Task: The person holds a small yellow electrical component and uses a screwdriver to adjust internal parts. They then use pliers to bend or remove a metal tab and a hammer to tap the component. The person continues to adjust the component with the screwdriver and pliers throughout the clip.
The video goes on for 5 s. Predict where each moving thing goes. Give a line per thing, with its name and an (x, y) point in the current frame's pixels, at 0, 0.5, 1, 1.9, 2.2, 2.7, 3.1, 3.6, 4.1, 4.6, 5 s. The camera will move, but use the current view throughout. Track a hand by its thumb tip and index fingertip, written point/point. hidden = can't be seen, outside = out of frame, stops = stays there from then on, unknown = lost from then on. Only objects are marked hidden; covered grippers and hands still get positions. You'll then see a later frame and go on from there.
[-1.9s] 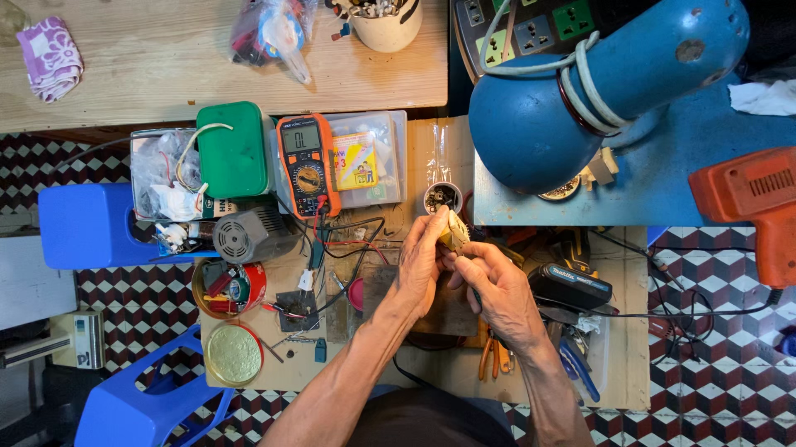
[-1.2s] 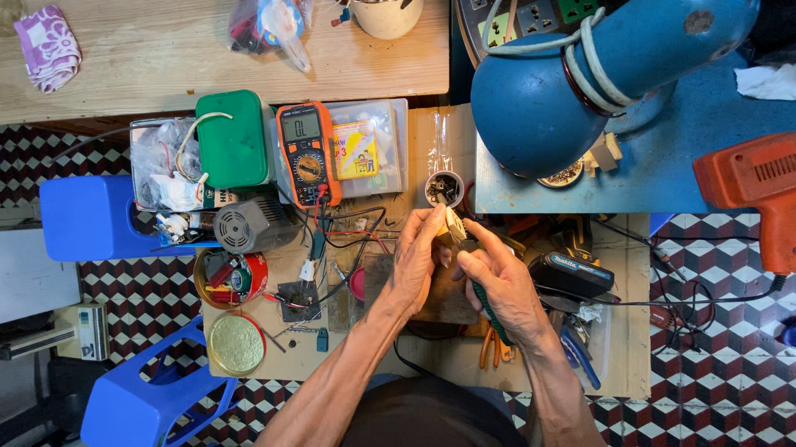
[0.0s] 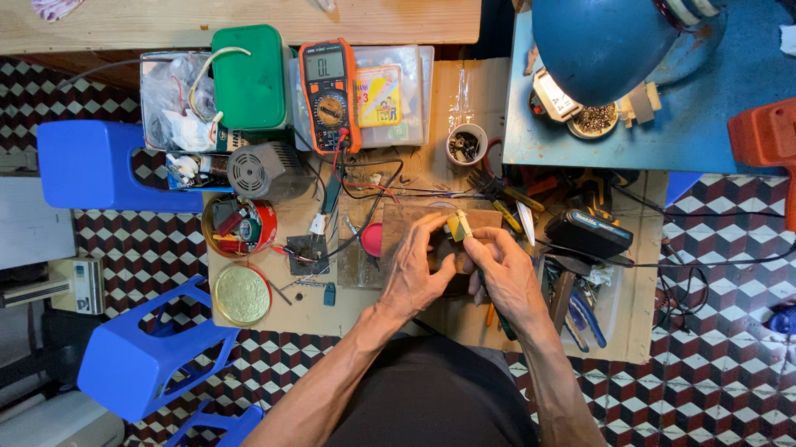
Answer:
green-handled utility knife: (494, 299) (496, 292) (500, 295) (510, 298) (504, 284) (500, 237) (500, 240) (498, 238) (501, 244) (498, 315) (489, 302)
left hand: (452, 255)/(442, 216) (457, 239)/(449, 210) (460, 245)/(455, 211) (455, 248)/(469, 210) (463, 243)/(446, 212) (456, 242)/(461, 208) (453, 243)/(459, 210) (453, 245)/(459, 210) (452, 241)/(459, 211) (452, 242)/(449, 212) (455, 245)/(448, 216)
right hand: (471, 241)/(468, 237) (497, 243)/(487, 231) (498, 251)/(483, 239) (499, 247)/(499, 221) (505, 245)/(489, 245) (484, 230)/(485, 230) (482, 237)/(481, 237) (481, 234)/(483, 228) (480, 245)/(480, 249) (493, 274)/(482, 268) (476, 267)/(483, 242)

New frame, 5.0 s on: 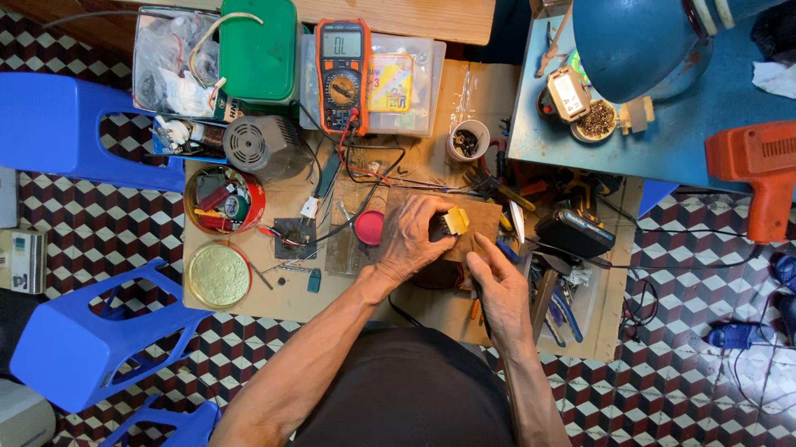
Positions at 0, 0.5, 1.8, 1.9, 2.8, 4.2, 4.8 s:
green-handled utility knife: (480, 293) (474, 288) (478, 270) (479, 268) (483, 272) (474, 272) (462, 277)
left hand: (451, 236)/(447, 207) (455, 234)/(452, 205) (452, 236)/(453, 203) (452, 237)/(453, 204) (450, 237)/(452, 204) (442, 244)/(457, 209) (432, 250)/(440, 212)
right hand: (471, 258)/(477, 236) (461, 255)/(475, 227) (466, 252)/(472, 225) (468, 252)/(472, 224) (468, 256)/(481, 234) (455, 268)/(469, 227) (443, 266)/(465, 228)

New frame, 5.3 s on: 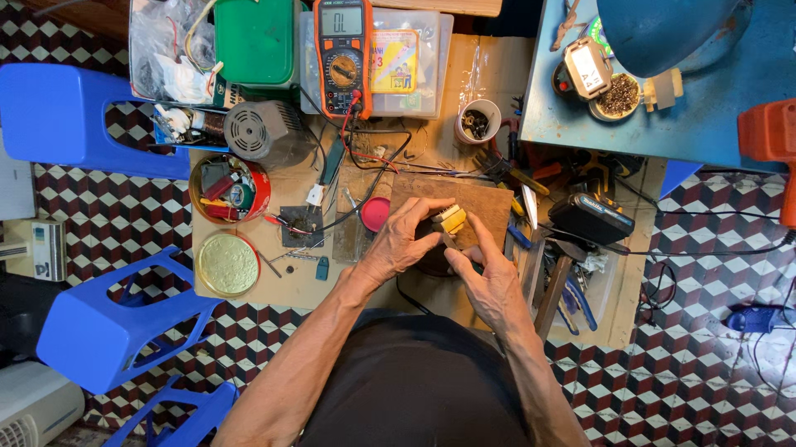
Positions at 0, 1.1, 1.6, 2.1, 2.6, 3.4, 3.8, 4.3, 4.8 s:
green-handled utility knife: (473, 266) (471, 264) (472, 268) (475, 267) (478, 264) (484, 255) (531, 266) (480, 267) (480, 267)
right hand: (452, 256)/(473, 218) (454, 243)/(474, 215) (449, 256)/(477, 217) (454, 255)/(473, 219) (458, 249)/(475, 216) (461, 235)/(467, 215) (509, 230)/(528, 207) (455, 252)/(478, 214) (455, 252)/(476, 214)

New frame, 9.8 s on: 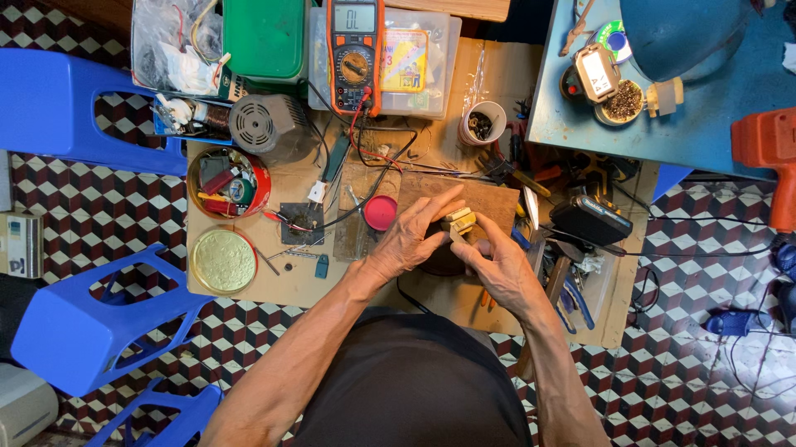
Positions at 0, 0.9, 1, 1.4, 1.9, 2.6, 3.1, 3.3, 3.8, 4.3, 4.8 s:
green-handled utility knife: (483, 262) (478, 264) (478, 265) (487, 273) (479, 267) (480, 267) (478, 269) (476, 278) (479, 267) stops
right hand: (456, 248)/(471, 214) (451, 241)/(474, 210) (452, 242)/(472, 209) (473, 232)/(470, 221) (456, 252)/(481, 214) (459, 250)/(481, 214) (458, 244)/(479, 215) (458, 244)/(480, 215) (457, 245)/(478, 216) (457, 239)/(479, 210) (461, 245)/(462, 222)

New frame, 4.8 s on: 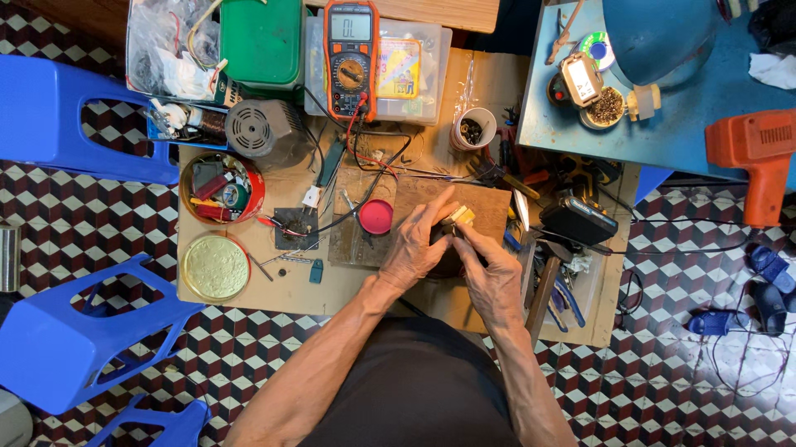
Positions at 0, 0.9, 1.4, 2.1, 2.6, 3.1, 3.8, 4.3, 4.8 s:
small yellow transformer: (458, 220) (459, 222) (458, 221) (458, 222) (454, 226) (455, 219) (442, 211) (431, 217) (426, 221)
green-handled utility knife: (476, 268) (515, 262) (484, 266) (487, 273) (499, 314) (503, 282) (480, 275) (465, 264) (464, 275)
scrap of yellow tape: (466, 217) (548, 112) stops
left hand: (449, 239)/(450, 186) (454, 239)/(455, 201) (448, 241)/(456, 202) (448, 240)/(457, 202) (448, 242)/(452, 207) (451, 238)/(464, 199) (445, 224)/(448, 199) (434, 219)/(414, 197) (432, 227)/(414, 212)
right hand: (456, 246)/(457, 223) (496, 234)/(510, 208) (463, 250)/(479, 214) (478, 242)/(485, 226) (491, 261)/(483, 258) (499, 255)/(495, 245) (479, 255)/(472, 247) (474, 259)/(456, 247) (464, 263)/(448, 253)

